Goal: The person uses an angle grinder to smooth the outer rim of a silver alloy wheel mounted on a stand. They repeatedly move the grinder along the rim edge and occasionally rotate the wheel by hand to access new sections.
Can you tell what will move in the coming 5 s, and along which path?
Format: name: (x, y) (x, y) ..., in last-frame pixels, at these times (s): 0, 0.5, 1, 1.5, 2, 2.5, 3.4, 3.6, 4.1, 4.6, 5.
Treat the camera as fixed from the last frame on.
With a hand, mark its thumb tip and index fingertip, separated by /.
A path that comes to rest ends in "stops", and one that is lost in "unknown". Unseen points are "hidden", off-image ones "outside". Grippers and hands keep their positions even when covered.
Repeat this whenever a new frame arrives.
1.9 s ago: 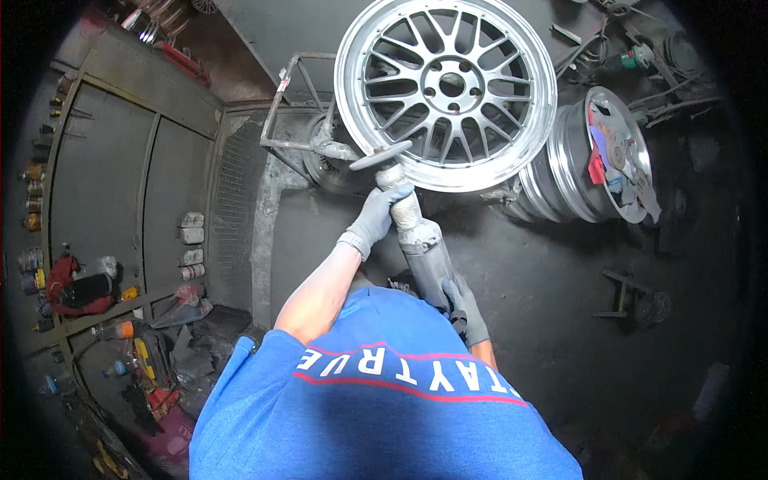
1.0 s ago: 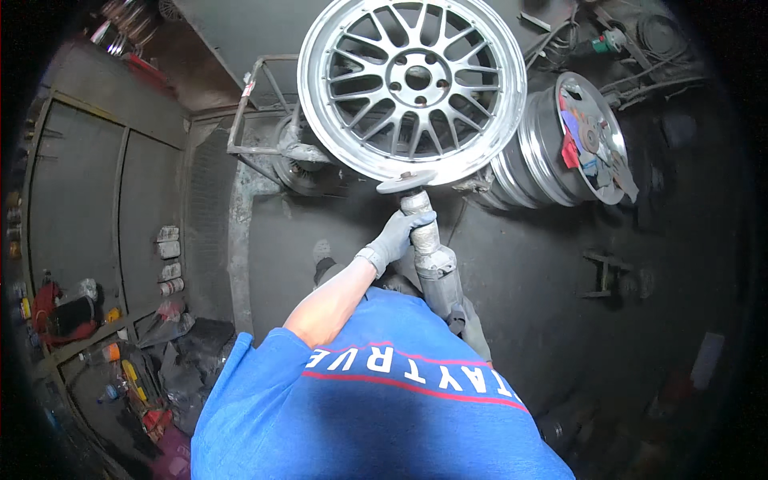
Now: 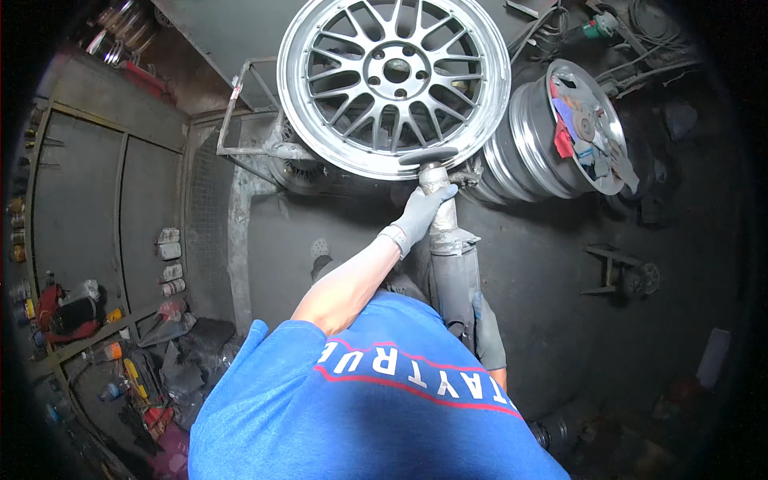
angle grinder: (450, 245) (394, 247) (350, 236) (415, 255) (436, 252) (356, 235) (438, 259) (415, 246) (391, 229) (452, 244) (429, 234)
left hand: (452, 188)/(447, 186) (408, 191)/(406, 189) (371, 181)/(370, 180) (420, 198)/(418, 195) (432, 197)/(430, 193) (367, 177)/(367, 172) (432, 207)/(429, 204) (408, 195)/(404, 190) (378, 173)/(375, 168) (444, 191)/(439, 189) (417, 183)/(410, 180)
right hand: (477, 295)/(461, 294) (414, 301)/(401, 297) (360, 296)/(345, 289) (433, 308)/(425, 304) (460, 298)/(457, 291) (374, 291)/(366, 286) (466, 306)/(458, 301) (447, 295)/(440, 290) (431, 274)/(422, 273) (484, 289)/(475, 288) (469, 277)/(459, 276)

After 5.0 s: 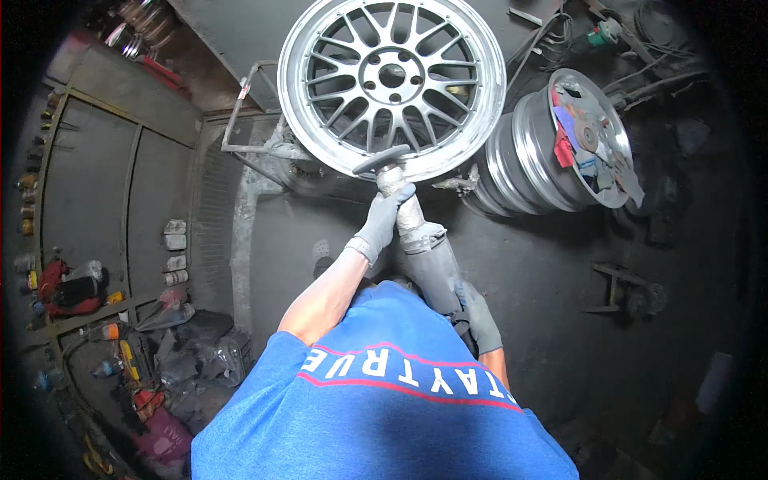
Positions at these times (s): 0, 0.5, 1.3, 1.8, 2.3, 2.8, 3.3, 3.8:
angle grinder: (421, 239) (473, 239) (358, 244) (328, 231) (337, 238) (336, 233) (346, 240) (427, 256)
left hand: (410, 187)/(405, 184) (463, 184)/(462, 183) (353, 188)/(352, 191) (299, 199)/(300, 191) (298, 220)/(293, 212) (305, 209)/(303, 198) (326, 197)/(328, 193) (423, 205)/(421, 203)
right hand: (459, 284)/(451, 283) (505, 287)/(497, 287) (382, 294)/(394, 284) (467, 163)/(476, 164) (484, 63)/(499, 73) (471, 139)/(477, 150) (370, 281)/(383, 259) (451, 304)/(448, 294)

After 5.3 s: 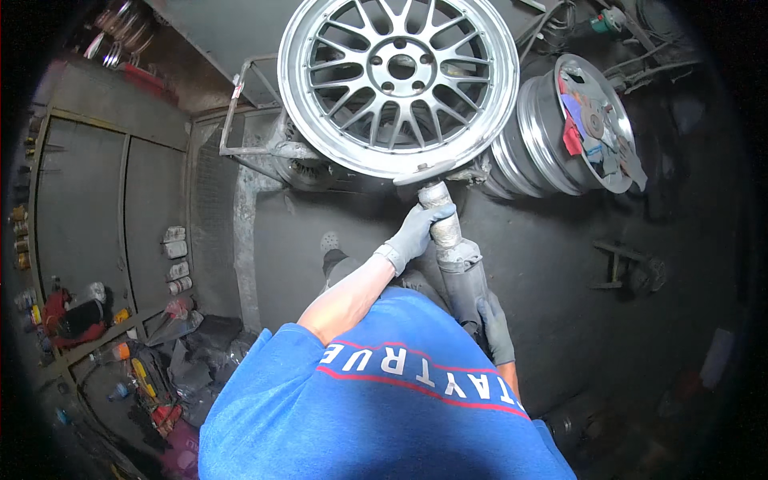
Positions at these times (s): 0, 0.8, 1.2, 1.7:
angle grinder: (457, 257) (387, 230) (455, 248) (446, 242)
left hand: (450, 207)/(448, 202) (376, 178)/(373, 171) (456, 194)/(450, 190) (444, 188)/(437, 185)
right hand: (480, 300)/(478, 290) (421, 276)/(415, 271) (481, 295)/(469, 292) (478, 288)/(463, 286)

